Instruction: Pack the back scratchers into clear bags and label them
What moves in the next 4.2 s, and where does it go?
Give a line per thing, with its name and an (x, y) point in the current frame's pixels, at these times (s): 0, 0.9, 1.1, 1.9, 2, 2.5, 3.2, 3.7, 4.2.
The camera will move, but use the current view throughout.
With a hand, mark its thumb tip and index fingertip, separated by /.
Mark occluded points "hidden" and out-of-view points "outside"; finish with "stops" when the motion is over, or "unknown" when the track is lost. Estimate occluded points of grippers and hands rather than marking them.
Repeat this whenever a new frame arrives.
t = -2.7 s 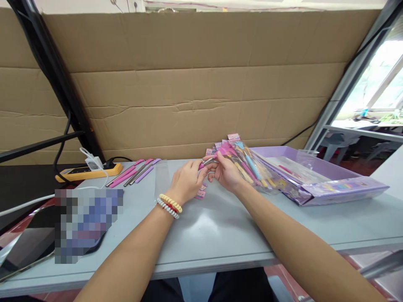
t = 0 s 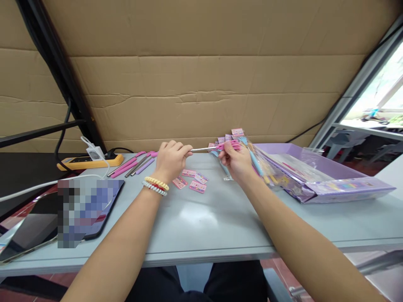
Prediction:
pink telescopic back scratcher: (196, 150) (215, 145) (220, 146) (197, 161) (197, 161) (204, 146) (218, 147) (216, 146) (198, 164)
left hand: (189, 150)/(190, 152) (149, 146)/(152, 145) (153, 147)/(157, 148) (202, 159)/(200, 164) (201, 160)/(199, 165) (187, 149)/(190, 150) (155, 146)/(158, 148) (161, 148)/(164, 150) (201, 163)/(201, 169)
right hand: (226, 138)/(225, 151) (312, 140)/(303, 148) (318, 142)/(306, 149) (214, 150)/(210, 161) (213, 150)/(210, 161) (249, 132)/(246, 142) (319, 147)/(311, 154) (306, 138)/(292, 147) (213, 150)/(211, 168)

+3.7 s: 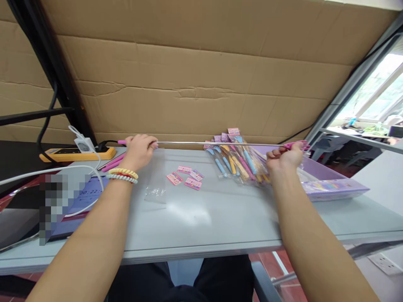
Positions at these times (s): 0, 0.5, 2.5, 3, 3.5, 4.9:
pink telescopic back scratcher: (213, 143) (194, 161) (211, 159) (216, 155) (206, 157) (205, 161)
long clear plastic bag: (156, 179) (156, 179) hidden (174, 134) (146, 129) (163, 129)
left hand: (157, 143)/(160, 145) (198, 160)/(197, 166) unknown
right hand: (297, 141)/(284, 148) (211, 147)/(208, 165) (198, 169)/(210, 166) (202, 159)/(215, 163) (206, 160)/(211, 167) (202, 165)/(212, 171)

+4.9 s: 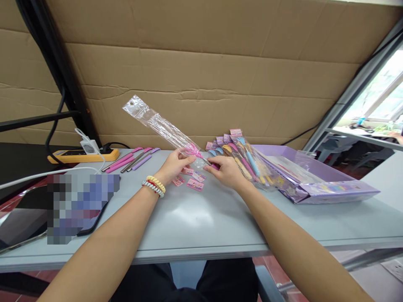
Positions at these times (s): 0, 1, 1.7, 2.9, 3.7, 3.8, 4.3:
pink telescopic back scratcher: (208, 162) (195, 155) (190, 157) (184, 153) (183, 150) stops
long clear plastic bag: (165, 131) (152, 131) (162, 144) (161, 140) (165, 139) (171, 144) (174, 146)
left hand: (198, 157)/(192, 154) (179, 142)/(177, 148) (170, 136)/(173, 145) (155, 130)/(164, 137) (165, 132)/(174, 141) (174, 136)/(181, 144) (179, 139)/(186, 148)
right hand: (204, 167)/(214, 172) (204, 165)/(206, 168) (203, 165)/(202, 157) (213, 176)/(205, 162) (209, 169)/(203, 157) (208, 171)/(202, 160) (206, 176)/(204, 170)

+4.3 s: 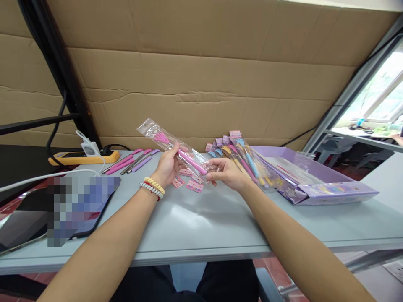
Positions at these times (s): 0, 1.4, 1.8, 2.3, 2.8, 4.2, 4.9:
pink telescopic back scratcher: (180, 154) (169, 148) (174, 151) (184, 154) (184, 153) (192, 159) (192, 159)
long clear plastic bag: (173, 148) (167, 148) (171, 148) (178, 149) (179, 148) (188, 155) (190, 155)
left hand: (179, 141)/(186, 150) (172, 139)/(177, 149) (180, 144)/(181, 153) (195, 153)/(193, 161) (199, 160)/(194, 160) (208, 173)/(201, 168) (203, 176)/(202, 166)
right hand: (205, 178)/(204, 172) (206, 164)/(206, 157) (203, 173)/(205, 170) (200, 176)/(203, 176) (205, 164)/(208, 165) (200, 171)/(209, 176) (198, 171)/(206, 180)

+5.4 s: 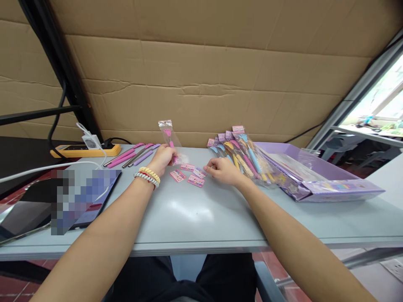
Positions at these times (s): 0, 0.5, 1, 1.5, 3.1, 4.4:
pink telescopic back scratcher: (193, 156) (192, 158) (193, 156) (192, 156) (184, 156) (186, 154)
right hand: (205, 168)/(208, 173) (206, 170)/(207, 172) (205, 170)/(207, 173) (205, 171)/(207, 174) (218, 160)/(214, 161) unknown

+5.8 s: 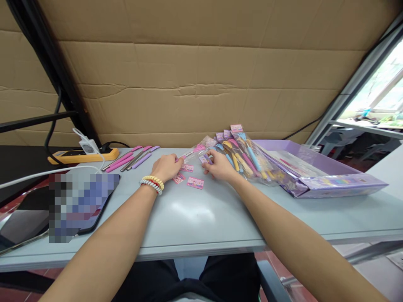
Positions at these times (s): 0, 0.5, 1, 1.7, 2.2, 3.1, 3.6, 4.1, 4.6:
small pink and purple label: (204, 158) (203, 155) (205, 155) (215, 146) (221, 145) (230, 142) (235, 140) stops
right hand: (204, 165)/(204, 160) (204, 162)/(205, 160) (207, 160)/(210, 160) (223, 153)/(221, 152) (225, 153)/(226, 151) (233, 146)/(235, 147) (235, 145)/(239, 146) (235, 144)/(238, 139) (234, 145)/(236, 142)

